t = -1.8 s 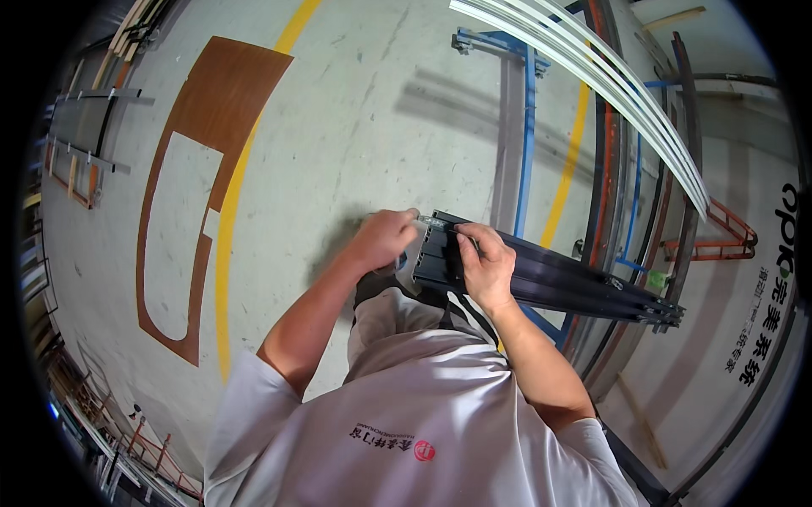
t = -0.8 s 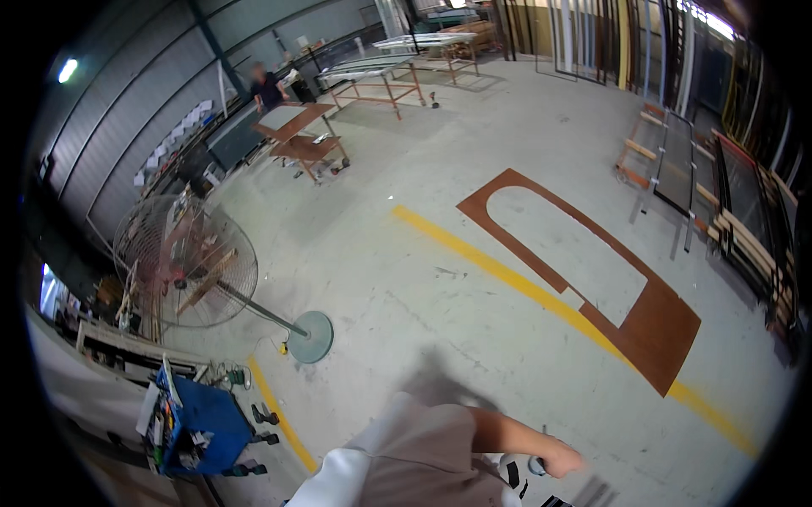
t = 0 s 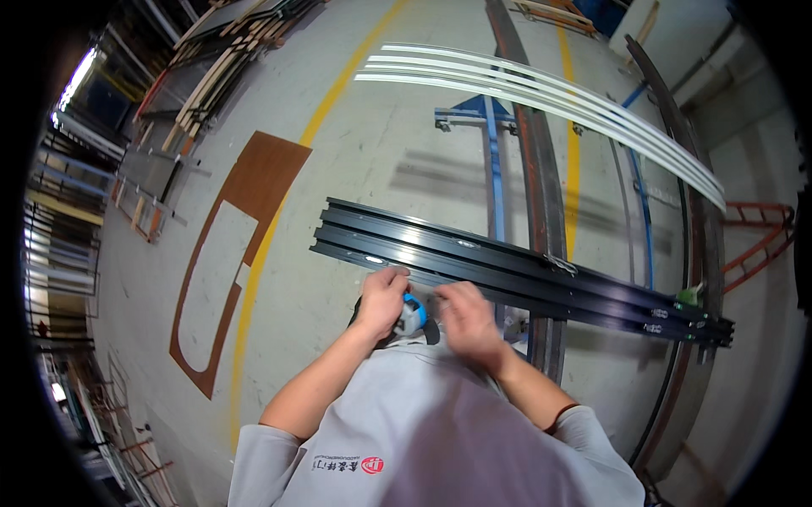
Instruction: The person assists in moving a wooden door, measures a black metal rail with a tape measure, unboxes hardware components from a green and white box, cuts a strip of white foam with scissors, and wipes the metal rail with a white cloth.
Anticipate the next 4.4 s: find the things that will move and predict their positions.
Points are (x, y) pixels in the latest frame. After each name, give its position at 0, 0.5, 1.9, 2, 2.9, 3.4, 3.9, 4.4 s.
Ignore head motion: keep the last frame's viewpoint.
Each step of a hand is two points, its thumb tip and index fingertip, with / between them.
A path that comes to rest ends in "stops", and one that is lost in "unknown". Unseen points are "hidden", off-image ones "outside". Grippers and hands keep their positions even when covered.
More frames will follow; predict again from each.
blue and silver tape measure: (410, 314) (504, 266) hidden hidden hidden hidden hidden hidden
left hand: (402, 277)/(410, 275) (406, 302)/(408, 298) (222, 470)/(220, 467) (225, 477)/(223, 475) outside outside outside outside
right hand: (446, 308)/(438, 288) (494, 282)/(519, 256) (184, 488)/(190, 491) outside (183, 500)/(187, 501) (187, 499)/(187, 495) (191, 487)/(193, 485) (176, 476)/(176, 476)

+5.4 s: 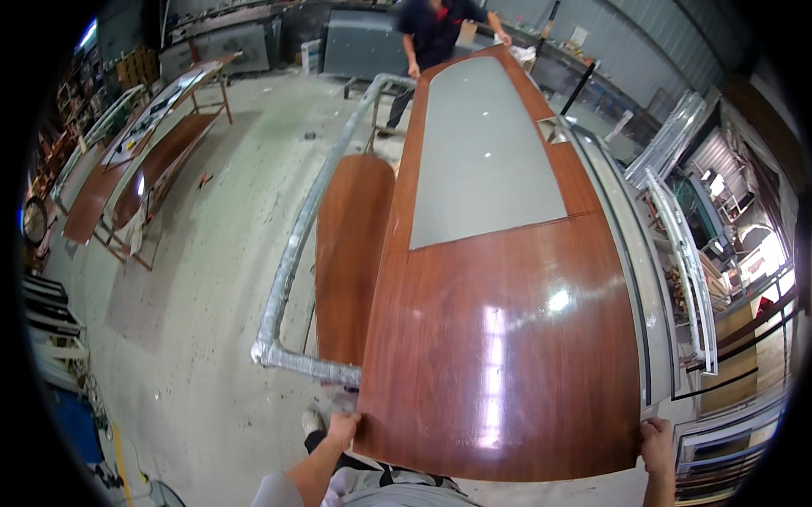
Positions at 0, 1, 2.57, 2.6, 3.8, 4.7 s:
wooden door panel with glass window: (492, 231) (459, 238) (333, 222) (342, 226) (370, 235) (268, 502)
left hand: (359, 417)/(361, 422) outside/(481, 487) (214, 404)/(222, 395) (222, 407)/(229, 397) (258, 409)/(265, 409) outside
right hand: (649, 423)/(642, 430) (640, 503)/(606, 498) (446, 423)/(440, 424) (455, 425)/(449, 424) (468, 455)/(464, 453) outside/(142, 490)

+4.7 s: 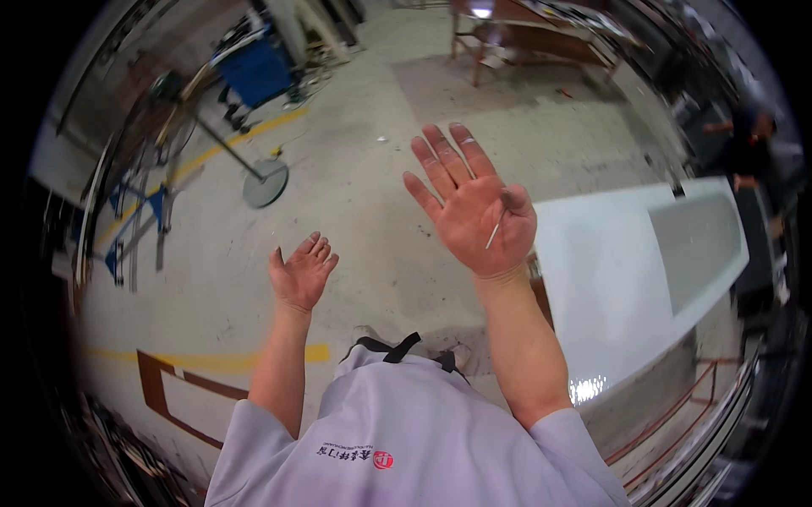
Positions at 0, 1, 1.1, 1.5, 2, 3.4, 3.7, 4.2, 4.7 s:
thin metal hex key: (492, 236) (138, 261) (132, 262) (115, 263) (99, 244) hidden hidden hidden hidden
left hand: (276, 243)/(318, 233) (181, 302)/(186, 299) (160, 297)/(163, 293) (113, 259)/(114, 259) (100, 241)/(100, 241) (94, 201)/(97, 202) (91, 202)/(94, 199) (92, 203)/(94, 203) (84, 266)/(85, 265)
right hand: (511, 186)/(455, 123) (168, 298)/(171, 293) (149, 290)/(149, 288) (121, 255)/(129, 266) (125, 183)/(132, 169) (99, 201)/(100, 193) (89, 196)/(89, 196) (88, 202)/(91, 203) (96, 192)/(97, 190)

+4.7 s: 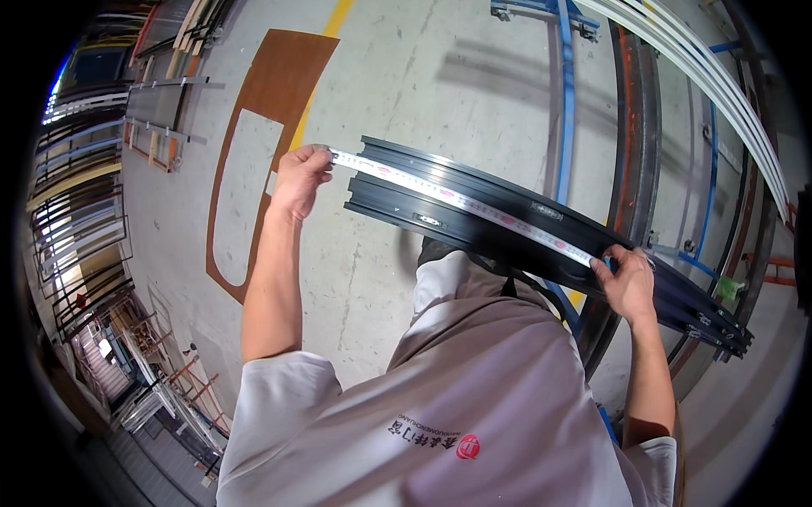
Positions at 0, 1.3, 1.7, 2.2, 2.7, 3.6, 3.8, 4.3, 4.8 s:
left hand: (328, 152)/(332, 156) (520, 216)/(530, 200) (520, 216)/(526, 201) (510, 212)/(515, 197) stops
right hand: (600, 264)/(609, 261) (613, 253)/(621, 257) stops

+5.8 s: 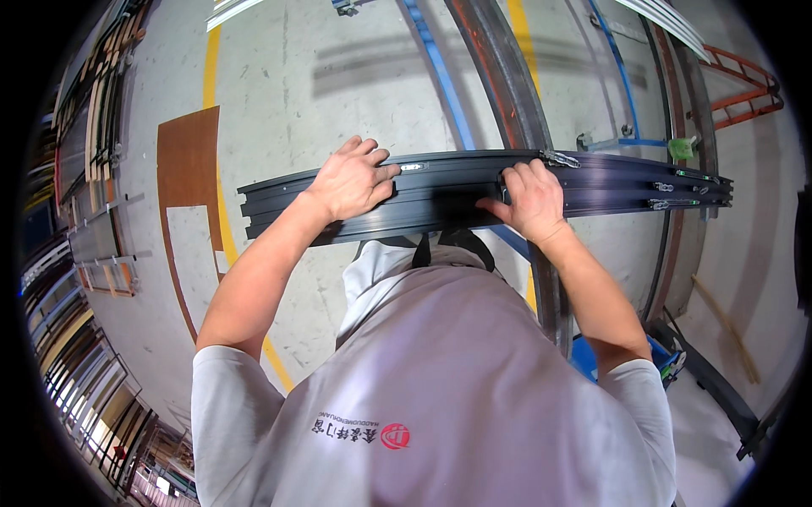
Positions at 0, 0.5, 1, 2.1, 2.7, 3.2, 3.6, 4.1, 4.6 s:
black metal rail: (501, 188) (493, 187) (499, 186) (495, 188) (497, 187) (503, 184) (520, 188) (510, 188) (513, 185)
blue and silver tape measure: (507, 189) (524, 192) stops
thin metal hex key: hidden hidden (442, 181) (431, 162) (421, 171) (423, 179) (428, 172) (421, 171) (419, 174)
left hand: (386, 184)/(394, 170) (391, 190)/(397, 171) (396, 196)/(401, 172) (400, 197)/(400, 175) (398, 197)/(403, 174) (399, 197)/(403, 172) (399, 203)/(405, 176) (402, 199)/(404, 174) (403, 197)/(405, 175)
right hand: (488, 205)/(510, 184) (466, 142)/(456, 165) (447, 156)/(447, 152) (442, 159)/(439, 158) (433, 170)/(429, 164) (434, 175)/(423, 171) (438, 156)/(428, 168) (433, 167)/(425, 169) (434, 159)/(426, 167)

